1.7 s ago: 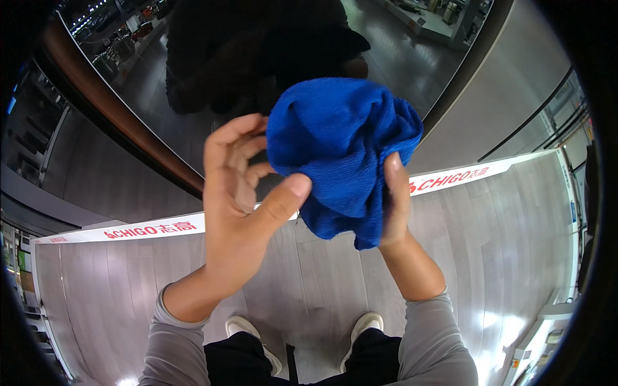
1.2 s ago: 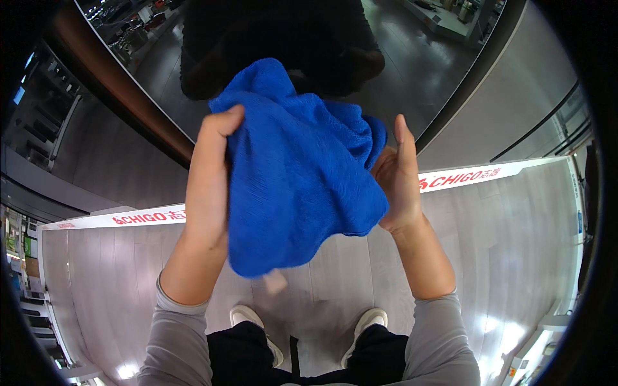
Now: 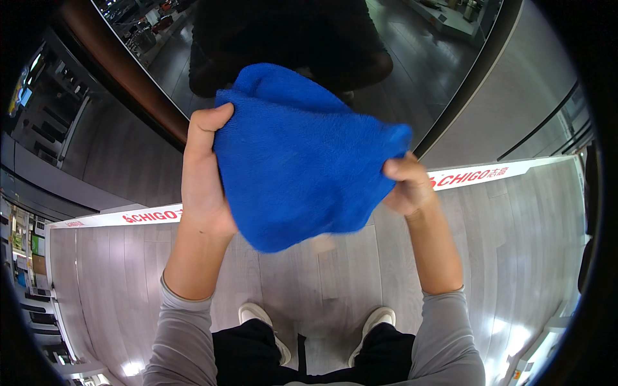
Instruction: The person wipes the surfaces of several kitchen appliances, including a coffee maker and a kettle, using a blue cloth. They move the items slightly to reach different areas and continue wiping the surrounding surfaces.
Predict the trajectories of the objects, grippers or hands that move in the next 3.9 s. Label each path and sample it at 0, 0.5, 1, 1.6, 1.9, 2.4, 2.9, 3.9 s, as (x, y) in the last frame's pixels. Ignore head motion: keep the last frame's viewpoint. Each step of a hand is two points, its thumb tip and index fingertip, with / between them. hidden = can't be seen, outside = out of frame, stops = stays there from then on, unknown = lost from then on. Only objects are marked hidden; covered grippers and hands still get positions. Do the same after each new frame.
blue cloth: (299, 159) (418, 166) (344, 162) (363, 171) (458, 105) (494, 58) (514, 68) (477, 89)
left hand: (219, 105)/(266, 99) (315, 140)/(320, 143) (318, 158)/(376, 153) (349, 149)/(354, 113) (459, 119)/(430, 77) (525, 82)/(488, 59) (544, 84)/(521, 51) (486, 116)/(487, 89)
right hand: (386, 167)/(350, 133) (463, 132)/(420, 114) (347, 153)/(352, 99) (384, 176)/(408, 121) (465, 139)/(482, 121) (484, 114)/(491, 80) (509, 100)/(527, 81) (466, 119)/(481, 96)

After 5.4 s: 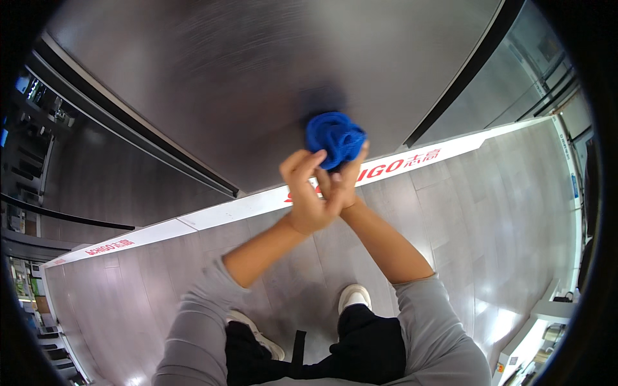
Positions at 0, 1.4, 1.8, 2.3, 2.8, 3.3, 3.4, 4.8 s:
blue cloth: (335, 138) (398, 158) (444, 114) hidden hidden hidden hidden hidden
left hand: (331, 176)/(317, 151) (298, 183)/(304, 154) (273, 139)/(249, 68) unknown
right hand: (313, 161)/(345, 137) (394, 162)/(404, 155) (448, 114)/(444, 107) unknown

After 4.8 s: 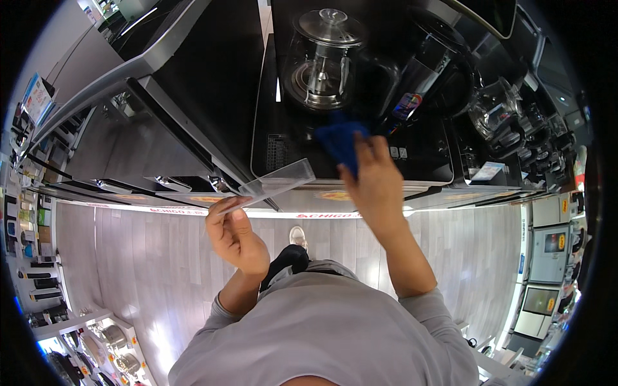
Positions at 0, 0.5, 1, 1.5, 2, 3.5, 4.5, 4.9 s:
blue cloth: (342, 143) (268, 94) (313, 210) (350, 199) (403, 99) (333, 30) (331, 108) (397, 45)
blue and white price tag in clear stand: (270, 185) (254, 194) (260, 171) (297, 157) stops
glass teapot with steel lid: (323, 63) (323, 63) (323, 63) (323, 63) (323, 63) (323, 63) (336, 51) (334, 58)
left hand: (238, 214)/(231, 201) (220, 222)/(209, 212) (228, 198)/(219, 187) (266, 153)/(263, 132) (290, 135)/(283, 95) (310, 65)/(303, 28) (317, 40)/(324, 27) (331, 52)/(329, 42)
right hand: (344, 167)/(356, 134) (269, 105)/(270, 99) (344, 218)/(320, 201) (372, 215)/(366, 191) (405, 130)/(419, 100) (361, 67)/(352, 32) (357, 136)/(338, 121) (413, 85)/(408, 45)

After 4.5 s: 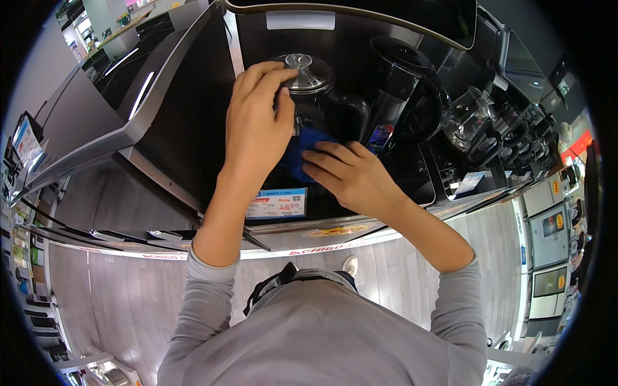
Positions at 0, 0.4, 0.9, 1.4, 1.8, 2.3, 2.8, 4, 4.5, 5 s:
blue cloth: (305, 152) (361, 82) (390, 143) (349, 80) (363, 136) (349, 153) (363, 173) (396, 176) (453, 92) (440, 76)
glass teapot with steel lid: (304, 96) (304, 103) (302, 102) (299, 103) (299, 102) (299, 104) (300, 105) (277, 111) (299, 105) (299, 105)
left hand: (284, 90)/(290, 75) (299, 98)/(297, 88) (297, 100)/(294, 91) (296, 98)/(293, 91) (289, 97)/(287, 89) (276, 92)/(280, 85) (307, 112)/(288, 86) (225, 117)/(204, 96) (403, 124)/(385, 97) (423, 127)/(410, 118)
right hand: (334, 176)/(313, 164) (381, 119)/(371, 81) (419, 136)/(400, 123) (378, 85)/(357, 70) (386, 145)/(367, 122) (361, 160)/(348, 137) (392, 188)/(378, 171) (417, 191)/(410, 173) (468, 119)/(468, 99) (449, 80)/(444, 59)

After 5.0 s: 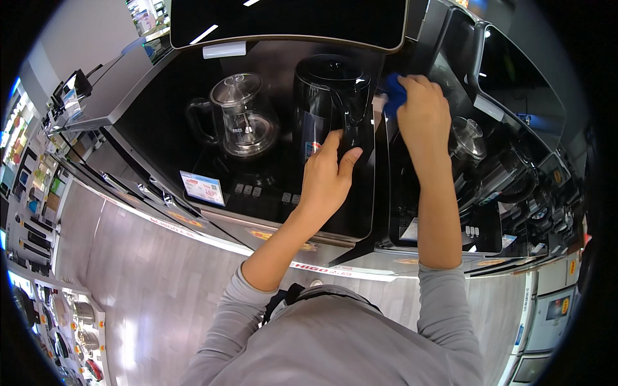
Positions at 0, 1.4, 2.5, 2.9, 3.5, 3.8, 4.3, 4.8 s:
blue cloth: (394, 95) (399, 130) (319, 223) (357, 188) (282, 150) (277, 187) (322, 263) (346, 254)
black electric kettle: (328, 106) (326, 114) (327, 123) stops
left hand: (355, 149)/(346, 139) (393, 139)/(369, 126) (332, 130)/(325, 137) (289, 126)/(290, 125) (267, 169)/(273, 157) (263, 203)/(273, 173) (300, 273)/(311, 254) (340, 262)/(348, 256)
right hand: (406, 99)/(400, 76) (398, 122)/(395, 101) (348, 247)/(328, 224) (373, 217)/(366, 186) (283, 186)/(278, 160) (296, 206)/(272, 194) (343, 275)/(332, 262) (349, 271)/(356, 256)

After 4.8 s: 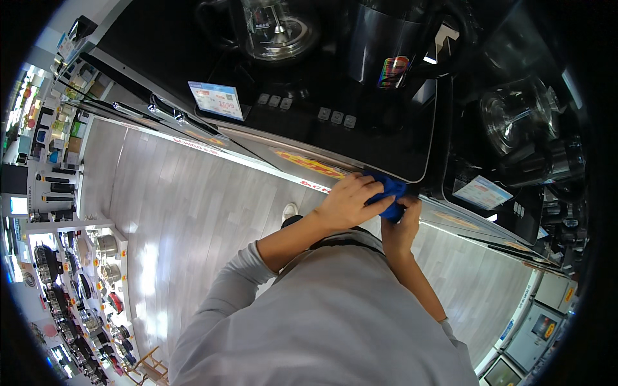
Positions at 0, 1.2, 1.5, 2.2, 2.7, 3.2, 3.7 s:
blue cloth: (386, 195) (229, 138) (233, 143) (298, 214) (391, 293) (467, 282) (536, 215)
blue and white price tag in clear stand: (482, 193) (482, 193) (482, 193) (482, 193) (482, 193) (482, 193) (469, 183)
left hand: (378, 204)/(389, 198) (225, 152)/(221, 133) (232, 154)/(225, 139) (290, 217)/(292, 199) (395, 281)/(394, 271) (446, 247)/(461, 232) (446, 185)/(445, 164)
right hand: (384, 214)/(397, 199) (243, 158)/(233, 141) (243, 160)/(234, 143) (314, 224)/(316, 212) (381, 312)/(402, 284) (475, 282)/(484, 273) (537, 214)/(547, 216)

